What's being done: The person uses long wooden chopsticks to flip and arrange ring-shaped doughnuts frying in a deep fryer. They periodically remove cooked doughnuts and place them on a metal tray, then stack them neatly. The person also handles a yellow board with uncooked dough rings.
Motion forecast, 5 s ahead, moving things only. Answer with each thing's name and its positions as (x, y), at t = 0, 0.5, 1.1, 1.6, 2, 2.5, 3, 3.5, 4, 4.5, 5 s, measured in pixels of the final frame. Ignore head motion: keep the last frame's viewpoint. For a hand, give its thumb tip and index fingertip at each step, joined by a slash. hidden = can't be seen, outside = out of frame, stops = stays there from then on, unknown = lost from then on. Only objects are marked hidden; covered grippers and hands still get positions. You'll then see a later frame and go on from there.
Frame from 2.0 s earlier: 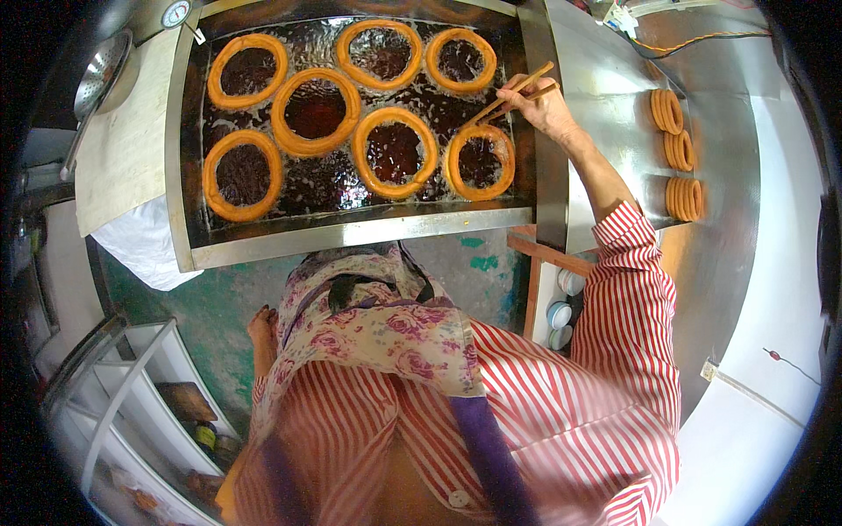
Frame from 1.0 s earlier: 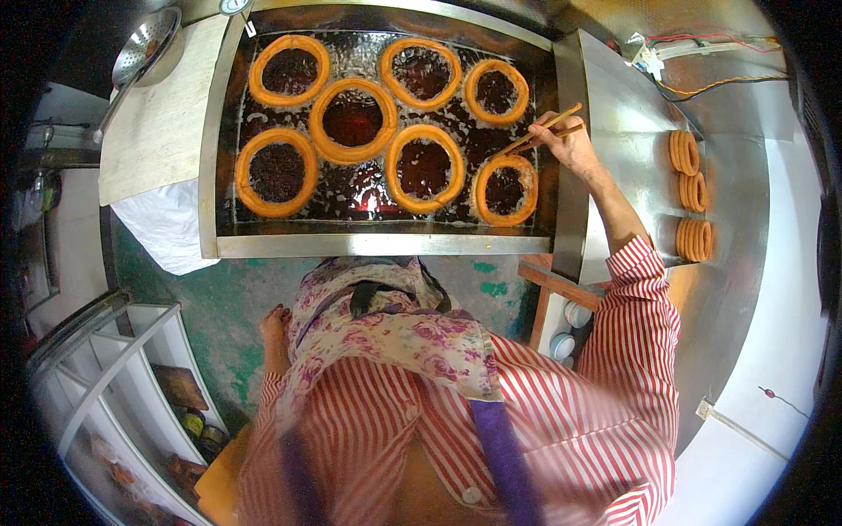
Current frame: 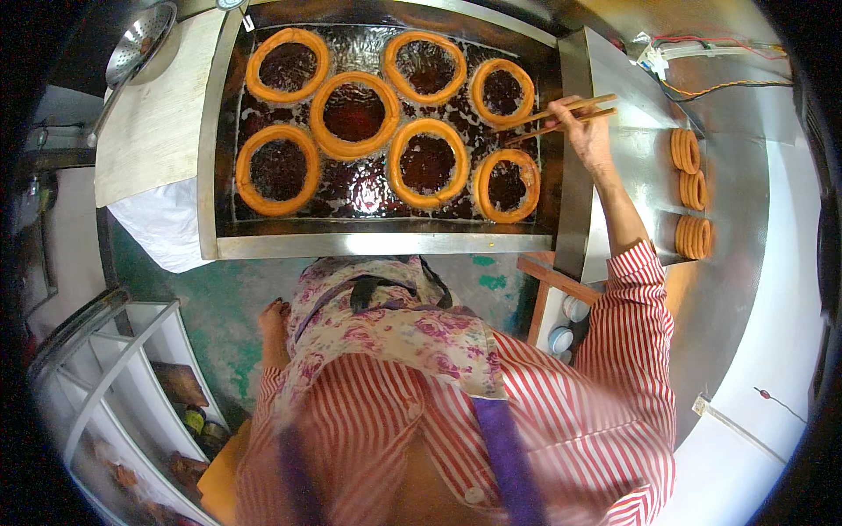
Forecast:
long wooden chopsticks: (558, 120) (530, 116) (523, 117) (510, 122) (515, 125) (627, 173) (593, 221) (536, 192) (578, 167) (525, 136) (519, 142)
round fried dough ring: (428, 163) (442, 167) (441, 168) (440, 169) (457, 164) (457, 164) (457, 164) (457, 164) (457, 164) (455, 173) (453, 174)
left hand: (281, 300)/(282, 296) (281, 296)/(283, 292) (286, 295)/(288, 289) (286, 294)/(288, 289) (289, 295)/(289, 290) (277, 294)/(279, 290) (271, 286)/(276, 281) (277, 289)/(281, 286) (285, 301)/(288, 299) stops
right hand: (553, 108)/(553, 109) (527, 104)/(526, 106) (517, 107)/(516, 108) (502, 116)/(499, 116) (514, 117)/(513, 116) (648, 174)/(644, 172) (604, 215)/(604, 217) (541, 185)/(541, 184) (587, 156)/(584, 154) (525, 128)/(526, 127) (521, 132)/(522, 130)

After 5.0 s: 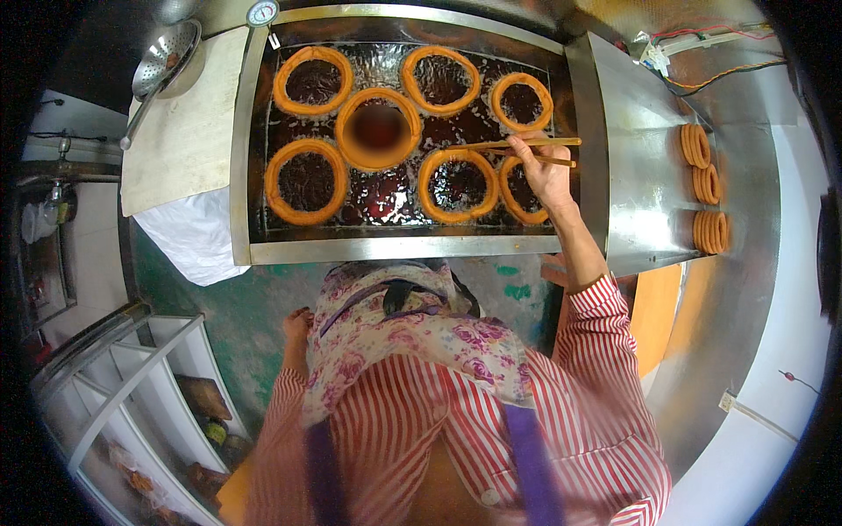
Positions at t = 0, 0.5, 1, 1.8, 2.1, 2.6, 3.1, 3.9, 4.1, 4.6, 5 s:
long wooden chopsticks: (516, 150) (560, 100) (498, 36) (492, 15) (518, 66) (509, 88) (513, 62) (482, 14) (486, 11) (495, 10) (473, 10)
oval fried dough ring: (441, 80) (441, 80) (443, 71) (454, 67) (441, 69) stops
left hand: (306, 311)/(307, 306) (311, 319)/(310, 314) (327, 341)/(326, 336) (330, 347)/(328, 344) (330, 346)/(326, 341) (319, 336)/(316, 332) (328, 340)/(324, 336) (331, 350)/(328, 346) (326, 353)/(323, 348) (323, 346)/(320, 342) (329, 349)/(327, 345)
right hand: (516, 141)/(517, 138) (573, 87)/(570, 88) (490, 28)/(491, 30) (488, 3)/(491, 7) (532, 50)/(531, 53) (539, 82)/(535, 86) (517, 49)/(517, 50) outside/(480, 1) outside outside outside

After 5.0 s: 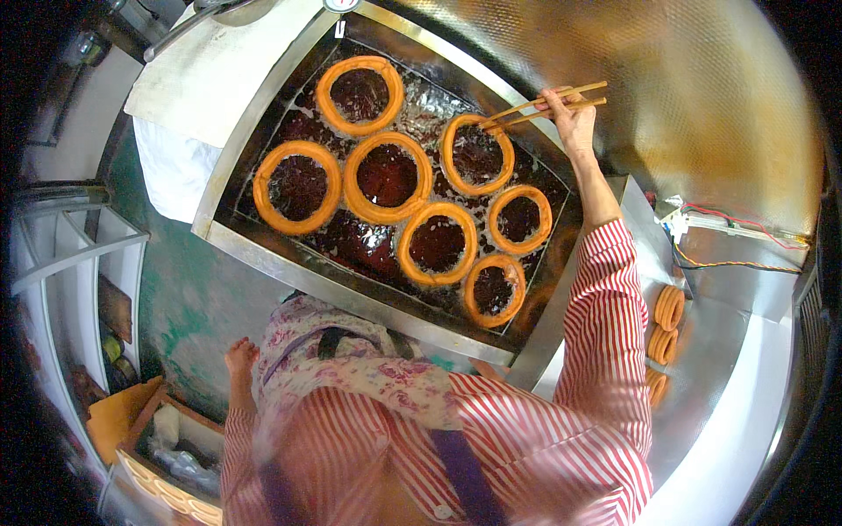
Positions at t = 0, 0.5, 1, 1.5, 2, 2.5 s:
long wooden chopsticks: (545, 108) (528, 118) (541, 110) (543, 113) (552, 122) (552, 138)
oval fried dough ring: (476, 154) (475, 158) (461, 150) stops
right hand: (548, 94)/(550, 96) (525, 106)/(528, 107) (541, 95)/(542, 99) (539, 99)/(542, 100) (550, 105)/(550, 108) (562, 127)/(561, 129)

